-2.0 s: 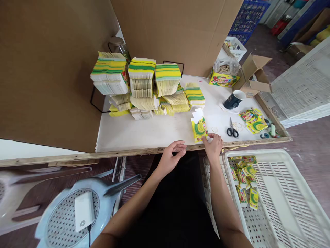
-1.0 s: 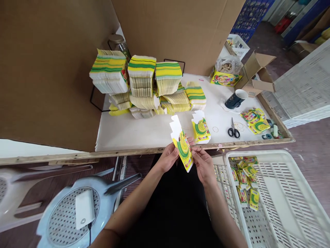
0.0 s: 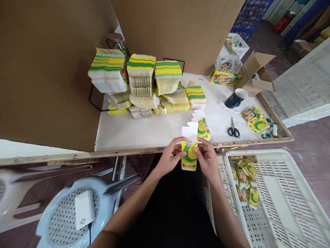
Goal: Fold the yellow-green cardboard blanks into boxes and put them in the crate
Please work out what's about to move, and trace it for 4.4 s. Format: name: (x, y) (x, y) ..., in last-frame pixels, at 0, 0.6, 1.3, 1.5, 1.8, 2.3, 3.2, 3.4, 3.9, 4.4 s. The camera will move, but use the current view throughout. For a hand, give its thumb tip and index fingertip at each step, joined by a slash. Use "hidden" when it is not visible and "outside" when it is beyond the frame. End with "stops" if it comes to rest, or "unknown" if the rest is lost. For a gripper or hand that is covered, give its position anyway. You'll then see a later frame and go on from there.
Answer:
yellow-green cardboard box blank: (189, 152) (190, 161) (190, 158) (193, 158) (245, 152) hidden hidden hidden hidden hidden
yellow-green cardboard box blank: (203, 127) (203, 127) (203, 127) (203, 127) (203, 127) (201, 126) (183, 143) (186, 142) (191, 153) (192, 156)
left hand: (188, 153)/(186, 141) (191, 160)/(190, 142) (192, 156)/(190, 142) (196, 157)/(194, 143) (194, 155)/(188, 136) (186, 150)/(182, 139) (183, 143)/(186, 141) (185, 145)/(178, 135) (188, 155)/(186, 141) (191, 154)/(190, 141)
right hand: (195, 149)/(197, 139) (198, 149)/(198, 141) (192, 151)/(195, 142) (196, 151)/(197, 143) (229, 145)/(246, 137) (205, 134)/(210, 133) (188, 151)/(188, 150) (191, 149)/(191, 151) (197, 147)/(194, 139) (202, 147)/(196, 144)

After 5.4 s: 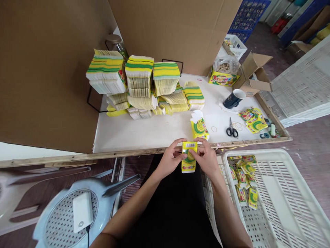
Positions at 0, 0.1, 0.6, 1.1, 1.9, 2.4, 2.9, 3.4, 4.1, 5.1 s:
yellow-green cardboard box blank: (189, 156) (188, 156) (219, 151) (247, 164) (247, 164) (247, 164) (247, 164) (247, 164) (247, 164) hidden
yellow-green cardboard box blank: (199, 127) (199, 127) (199, 127) (198, 128) (183, 143) (181, 142) (187, 148) (188, 159) (187, 159) (229, 149)
left hand: (190, 155)/(187, 141) (190, 156)/(186, 141) (198, 156)/(193, 136) (188, 152)/(186, 141) (181, 148)/(189, 140) (182, 143)/(184, 141) (186, 150)/(180, 136) (186, 156)/(185, 141) (187, 155)/(188, 143) (198, 155)/(191, 135)
right hand: (191, 149)/(193, 141) (190, 150)/(193, 142) (221, 149)/(223, 144) (200, 133)/(207, 132) (191, 149)/(192, 146) (187, 150)/(187, 152) (195, 147)/(197, 139) (196, 149)/(194, 148) (193, 151)/(194, 144) (226, 151)/(230, 146)

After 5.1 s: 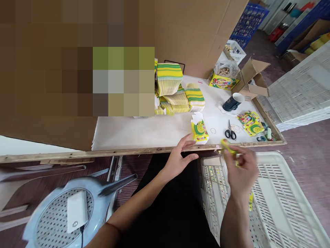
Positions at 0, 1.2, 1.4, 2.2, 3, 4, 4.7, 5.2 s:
yellow-green cardboard box blank: (199, 129) (182, 145) (182, 145) (178, 145) (189, 160) (189, 161) hidden hidden
yellow-green cardboard box blank: hidden (199, 129) (199, 129) (199, 129) (199, 129) (199, 129) (199, 130) (194, 136)
left hand: (199, 155)/(192, 135) (179, 150)/(189, 142) (179, 151)/(188, 144) (179, 142)/(179, 140) (187, 160)/(183, 138) (191, 159)/(187, 145) (186, 154)/(184, 143) (184, 148)/(183, 138)
right hand: (226, 151)/(230, 147) (190, 151)/(191, 148) (188, 152)/(189, 149) (185, 154)/(186, 156) (197, 149)/(195, 147) (193, 149)/(193, 143) (198, 136)/(207, 133) (203, 141)/(203, 139)

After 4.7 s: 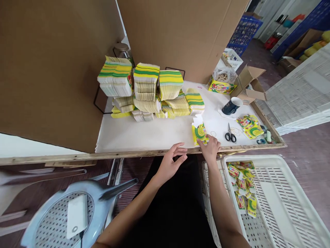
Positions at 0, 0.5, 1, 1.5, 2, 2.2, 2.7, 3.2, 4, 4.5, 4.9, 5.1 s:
yellow-green cardboard box blank: (200, 132) (195, 137) (183, 146) (184, 145) (188, 160) (188, 161) (186, 160) (187, 160) hidden hidden hidden hidden
yellow-green cardboard box blank: hidden hidden (200, 131) (200, 131) (200, 131) (200, 131) (200, 131) (200, 131) (200, 131) (201, 131) (198, 132) (183, 144)
left hand: (187, 155)/(185, 145) (185, 149)/(185, 140) (180, 149)/(188, 144) (183, 148)/(176, 139) (188, 160)/(184, 150) (187, 159)/(183, 139) (187, 157)/(188, 146) (188, 158)/(187, 145) (195, 162)/(197, 151) (189, 160)/(189, 151) (183, 150)/(185, 143) (180, 146)/(188, 144)
right hand: (199, 139)/(207, 135) (203, 143)/(203, 142) (188, 153)/(189, 149) (188, 153)/(188, 154) (195, 151)/(193, 148) (196, 150)/(193, 152) (191, 154)/(191, 145) (188, 155)/(190, 146) (223, 148)/(228, 145) (205, 138)/(209, 138) (205, 142)/(206, 143) (194, 151)/(195, 148)

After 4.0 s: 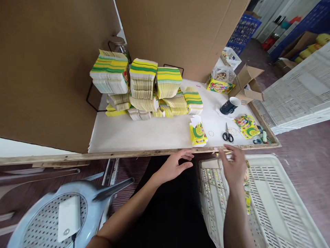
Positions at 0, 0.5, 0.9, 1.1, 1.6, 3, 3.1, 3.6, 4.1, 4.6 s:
yellow-green cardboard box blank: (198, 132) (199, 131) (197, 132) (182, 145) (178, 151) (186, 161) (186, 160) (185, 157) (186, 158) (205, 156)
left hand: (194, 163)/(195, 152) (187, 160)/(187, 151) (181, 150)/(183, 143) (178, 147)/(186, 144) (173, 152)/(184, 143) (185, 161)/(182, 150) (186, 161)/(183, 143) (185, 157)/(184, 143) (186, 159)/(185, 143) (192, 160)/(189, 141)
right hand: (222, 149)/(226, 145) (203, 138)/(207, 137) (204, 143)/(205, 143) (192, 151)/(194, 148) (187, 153)/(187, 153) (194, 152)/(191, 151) (195, 151)/(194, 152) (190, 154)/(190, 144) (190, 151)/(191, 143) (211, 152)/(213, 147)

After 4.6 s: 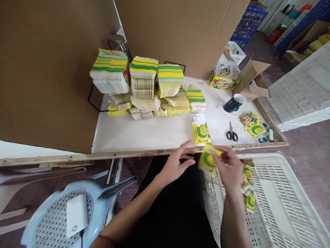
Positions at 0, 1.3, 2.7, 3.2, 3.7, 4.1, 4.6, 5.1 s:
yellow-green cardboard box blank: (201, 130) (182, 149) (185, 160) (185, 163) (184, 160) (184, 161) (195, 165) hidden
left hand: (195, 161)/(191, 141) (181, 153)/(188, 145) (183, 160)/(183, 145) (185, 161)/(185, 146) (184, 159)/(185, 145) (185, 159)/(185, 145) (195, 162)/(192, 145) (186, 157)/(183, 143)
right hand: (215, 153)/(216, 148) (186, 155)/(186, 152) (191, 156)/(191, 147) (196, 153)/(193, 149) (190, 156)/(190, 146) (188, 155)/(189, 146) (203, 154)/(202, 149) (205, 138)/(212, 136)

